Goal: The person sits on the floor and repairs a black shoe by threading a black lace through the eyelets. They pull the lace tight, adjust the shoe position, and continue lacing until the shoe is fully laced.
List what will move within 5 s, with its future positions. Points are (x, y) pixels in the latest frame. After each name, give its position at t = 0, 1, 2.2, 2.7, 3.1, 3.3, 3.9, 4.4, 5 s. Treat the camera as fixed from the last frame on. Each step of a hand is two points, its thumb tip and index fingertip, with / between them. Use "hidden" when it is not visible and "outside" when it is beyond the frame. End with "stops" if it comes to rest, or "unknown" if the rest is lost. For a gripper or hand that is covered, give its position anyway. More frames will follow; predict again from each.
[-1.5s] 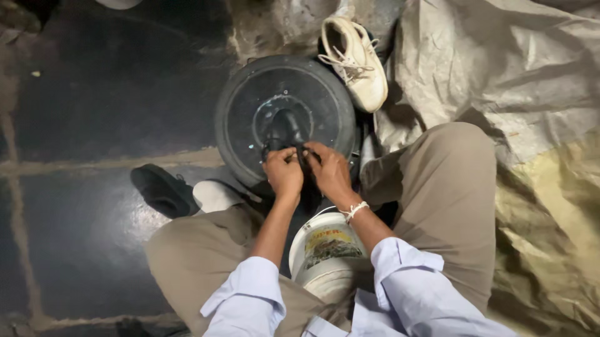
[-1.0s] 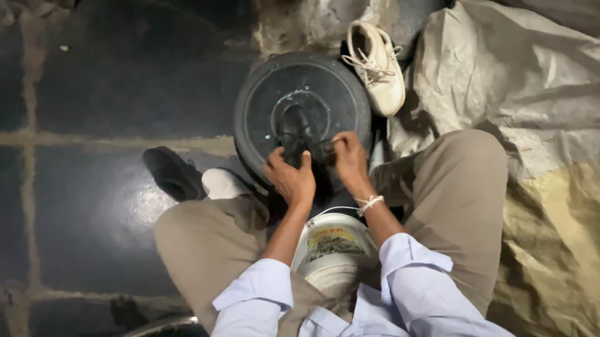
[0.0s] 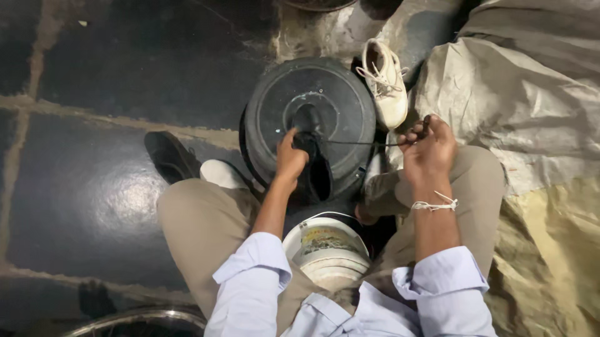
black leather shoe: (311, 152) (301, 143) (280, 145) (271, 148) (283, 160) (292, 162) (301, 150) (293, 141) (296, 147)
black shoelace: (366, 143) (339, 148) (310, 174) (307, 176) (318, 181) (313, 160) (325, 141) (337, 132) (348, 129)
left hand: (306, 158)/(294, 128) (330, 157)/(322, 153) (294, 144)/(291, 142) (289, 144)/(283, 139) (308, 158)/(295, 148) (314, 170)/(305, 157) (308, 155)/(299, 146) (295, 154)/(277, 139) (302, 164)/(298, 165)
right hand: (435, 119)/(429, 121) (361, 146)/(363, 135) (320, 198)/(318, 193) (323, 205)/(320, 198) (365, 157)/(367, 140) (339, 142)/(348, 126) (341, 131)/(343, 117) (367, 121)/(368, 109) (389, 123)/(401, 99)

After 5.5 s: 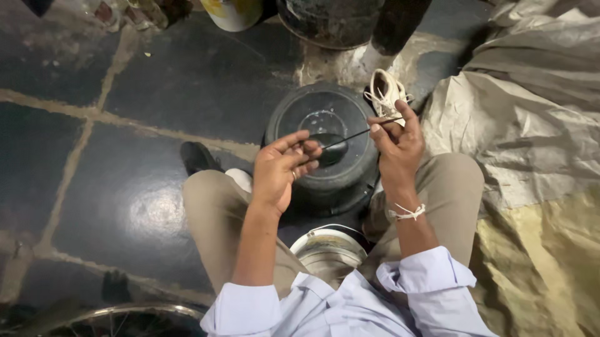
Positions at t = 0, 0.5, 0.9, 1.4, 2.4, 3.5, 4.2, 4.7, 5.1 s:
black shoelace: (349, 138) (335, 135) (343, 132) (347, 132) (338, 147) (342, 145) (344, 137) (339, 149) (339, 154)
left hand: (300, 149)/(307, 136) (329, 134)/(328, 134) (341, 140)/(337, 131) (343, 139)/(344, 130) (266, 121)/(264, 125) (257, 135)/(257, 139) (293, 191)/(292, 181) (297, 153)/(293, 139) (312, 155)/(305, 142)
right hand: (374, 126)/(396, 101) (349, 137)/(352, 127) (348, 136)/(347, 136) (352, 136)/(350, 131) (338, 167)/(344, 156) (377, 139)/(375, 134) (382, 126)/(383, 118) (347, 149)/(348, 146) (340, 154)/(341, 155)

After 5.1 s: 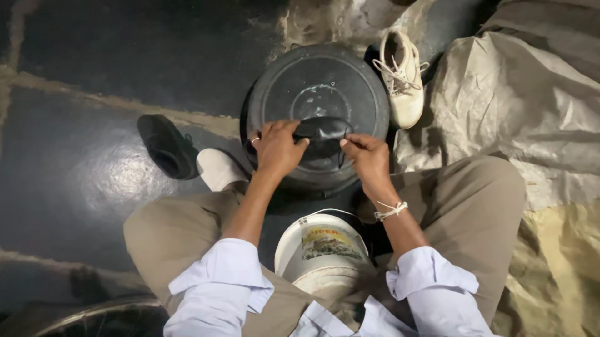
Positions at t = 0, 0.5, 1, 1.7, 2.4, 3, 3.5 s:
black shoelace: (341, 139) (333, 144) (330, 148) (338, 143) (337, 142) (337, 145) (338, 147)
left hand: (307, 142)/(297, 123) (292, 139)/(298, 126) (297, 137)/(304, 127) (310, 146)/(303, 132) (308, 139)/(305, 135) (304, 154)/(299, 151) (300, 144)/(296, 141)
right hand: (343, 141)/(343, 140) (332, 145)/(331, 142) (327, 150)/(330, 146) (344, 140)/(349, 137) (342, 143)/(348, 140) stops

